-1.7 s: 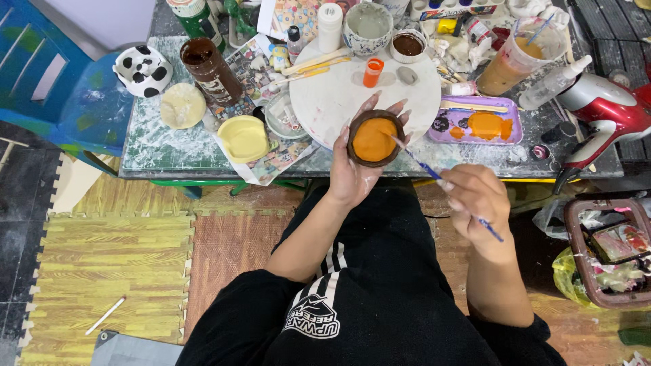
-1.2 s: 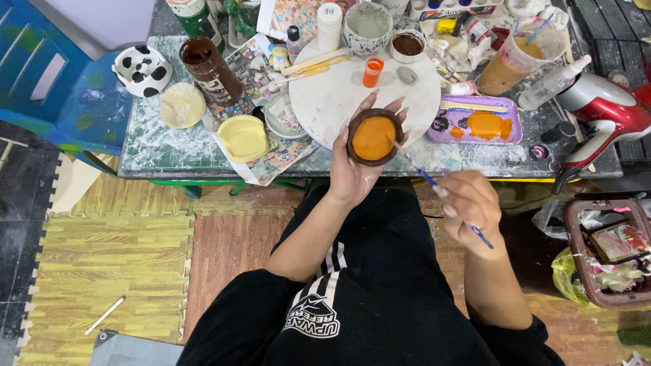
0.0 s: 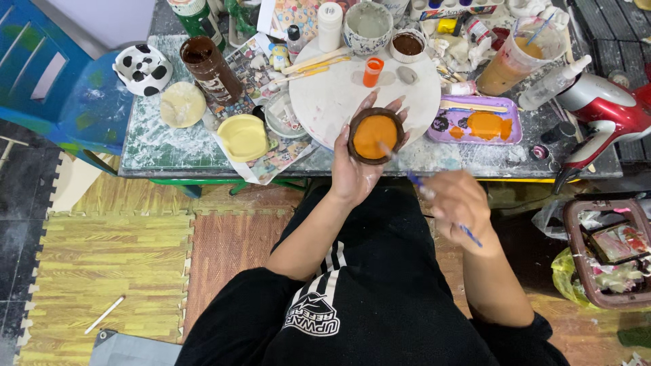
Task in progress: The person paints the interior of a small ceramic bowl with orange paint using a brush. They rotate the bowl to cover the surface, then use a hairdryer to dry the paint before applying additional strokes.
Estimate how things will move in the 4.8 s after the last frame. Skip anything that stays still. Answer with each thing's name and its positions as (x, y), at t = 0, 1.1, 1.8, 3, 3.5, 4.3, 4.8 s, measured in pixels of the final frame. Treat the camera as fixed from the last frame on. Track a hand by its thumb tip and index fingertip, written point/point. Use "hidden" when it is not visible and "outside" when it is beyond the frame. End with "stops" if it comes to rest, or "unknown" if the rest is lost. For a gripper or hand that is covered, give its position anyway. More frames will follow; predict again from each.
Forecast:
blue-handled paintbrush: (429, 193) (448, 176) (456, 178) (452, 174) (444, 203) (468, 187) (422, 203)
right hand: (432, 202)/(434, 202) (475, 168)/(467, 176) (470, 173)/(463, 174) (474, 176)/(469, 170) (460, 203)/(456, 200) (509, 205)/(490, 189) (431, 209)/(431, 202)

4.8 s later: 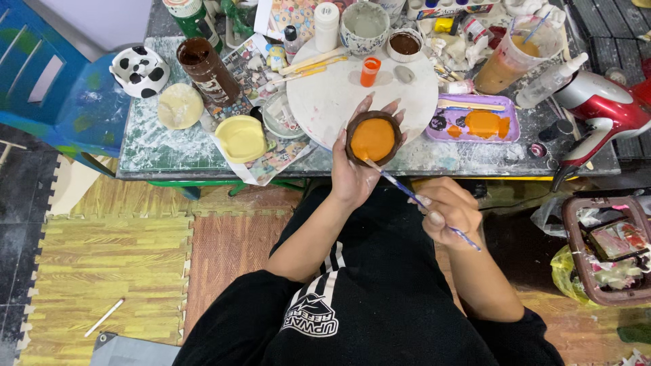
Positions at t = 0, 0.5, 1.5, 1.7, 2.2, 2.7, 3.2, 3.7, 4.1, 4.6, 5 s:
small brown bowl with orange interior: (373, 139) (376, 139) (377, 139) (377, 139) (384, 141) (389, 146) (389, 147) (387, 145) stops
blue-handled paintbrush: (422, 203) (446, 187) (446, 196) (445, 190) (454, 175) (444, 158) (460, 146) (460, 154) (470, 171) (478, 196) (453, 183)
left hand: (343, 125)/(371, 96) (347, 125)/(375, 97) (349, 128)/(375, 96) (350, 132)/(375, 99) (359, 124)/(391, 101) (367, 125)/(400, 106) (367, 124)/(401, 106) (362, 123)/(396, 105) (361, 125)/(394, 106) stops
right hand: (431, 210)/(432, 203) (461, 189)/(453, 186) (453, 192)/(451, 191) (466, 178)/(450, 186) (443, 174)/(446, 174) (440, 152)/(450, 153) (452, 136)/(464, 139) (460, 141)/(465, 144) (473, 153)/(475, 160) (490, 184)/(473, 187) (446, 174)/(452, 178)

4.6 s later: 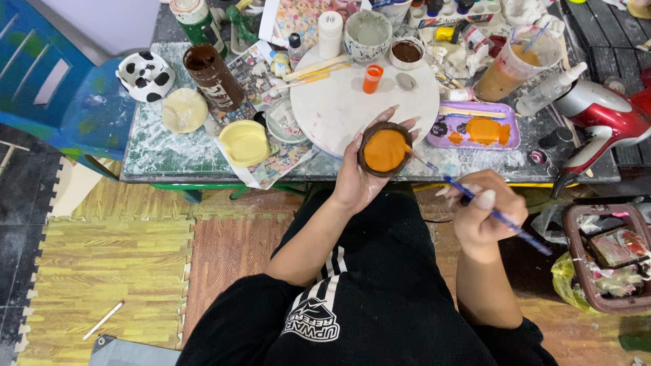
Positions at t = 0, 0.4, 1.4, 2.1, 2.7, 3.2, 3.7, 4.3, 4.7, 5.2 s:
blue-handled paintbrush: (477, 200) (452, 187) (439, 211) (452, 178) (458, 157) (467, 176) (445, 206) (468, 175) (446, 193) (457, 191)
right hand: (488, 188)/(472, 190) (445, 178)/(452, 182) (433, 191)/(429, 201) (440, 169)/(441, 168) (456, 147)/(459, 149) (463, 160)/(462, 164) (440, 177)/(438, 198) (480, 153)/(451, 171) (440, 174)/(434, 175) (449, 173)/(444, 189)

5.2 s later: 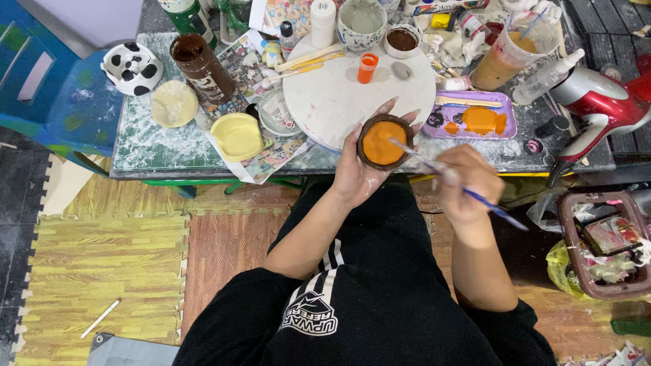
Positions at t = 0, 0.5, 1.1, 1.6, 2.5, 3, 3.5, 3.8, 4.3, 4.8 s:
small brown bowl with orange interior: (384, 142) (385, 142) (368, 133) (360, 129) (402, 111) (365, 111) (339, 117) stops
blue-handled paintbrush: (458, 184) (454, 184) (480, 123) (417, 97) (412, 111) stops
red and silver hair dryer: (599, 104) (599, 104) (599, 104) (599, 104) (621, 102) outside (417, 46) (371, 49) (363, 53) (362, 51)
left hand: (358, 119)/(395, 99) (358, 119)/(394, 100) (343, 116)/(371, 93) (329, 118)/(355, 91) (349, 99)/(374, 74) (333, 92)/(344, 78) (298, 97)/(290, 75) (295, 107)/(293, 82) (297, 110)/(304, 90) (299, 112)/(304, 91)
right hand: (449, 166)/(444, 182) (441, 159)/(442, 172) (492, 125)/(477, 119) (392, 138)/(409, 107) (582, 130)/(586, 131) (600, 131)/(626, 111) (450, 98)/(473, 60) (417, 87)/(437, 49) (414, 91)/(431, 52) (414, 89)/(430, 50)

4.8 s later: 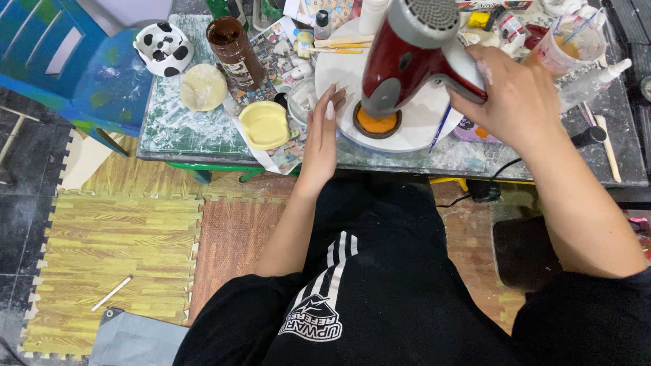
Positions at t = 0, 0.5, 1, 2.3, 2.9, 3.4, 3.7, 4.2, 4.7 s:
red and silver hair dryer: (412, 53) (413, 50) (411, 51) (415, 55) (408, 60) (409, 59) (423, 55) (421, 54) (423, 60)
left hand: (330, 109)/(335, 88) (333, 110)/(336, 90) (331, 117)/(333, 95) (328, 111)/(332, 96) (328, 113)/(332, 98) (328, 113)/(332, 99) (333, 114)/(336, 97) (388, 109)/(371, 59) (382, 113)/(367, 65)
right hand: (451, 95)/(474, 56) (452, 92)/(471, 48) (458, 93)/(475, 46) (457, 97)/(477, 55) (449, 98)/(467, 57) (451, 97)/(467, 54) (465, 97)/(485, 50) (462, 100)/(484, 55) (466, 110)/(481, 61)

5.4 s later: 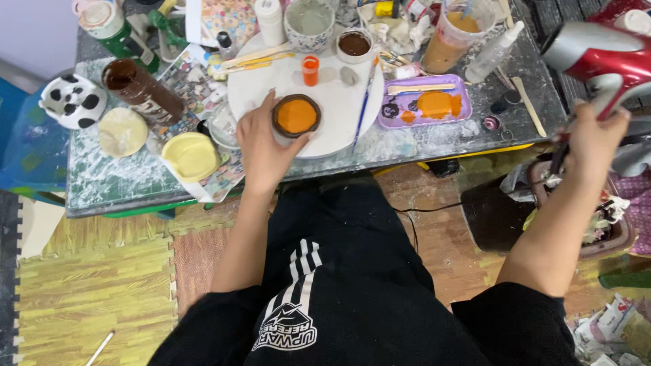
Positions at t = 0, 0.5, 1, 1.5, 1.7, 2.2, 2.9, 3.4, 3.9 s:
small brown bowl with orange interior: (296, 116) (298, 111) (308, 101) stops
blue-handled paintbrush: (365, 103) (365, 103) (365, 103) (365, 103) (392, 82) (495, 1) (507, 1) outside outside
red and silver hair dryer: (600, 61) (560, 76) (574, 41) stops
crumpled white tissue: (395, 33) (395, 33) (395, 33) (395, 33) (395, 33) hidden hidden hidden (442, 3)
left hand: (309, 138)/(270, 91) (314, 132)/(272, 82) (327, 99)/(304, 50) (362, 72)/(360, 21) (415, 44)/outside (459, 10)/(454, 3) (429, 4)/(429, 3) (434, 28)/(431, 15) outside
right hand: (578, 106)/(603, 104) (539, 109)/(560, 116) (425, 151)/(422, 115) (550, 49)/(527, 59) (556, 4)/(551, 0) outside outside outside outside

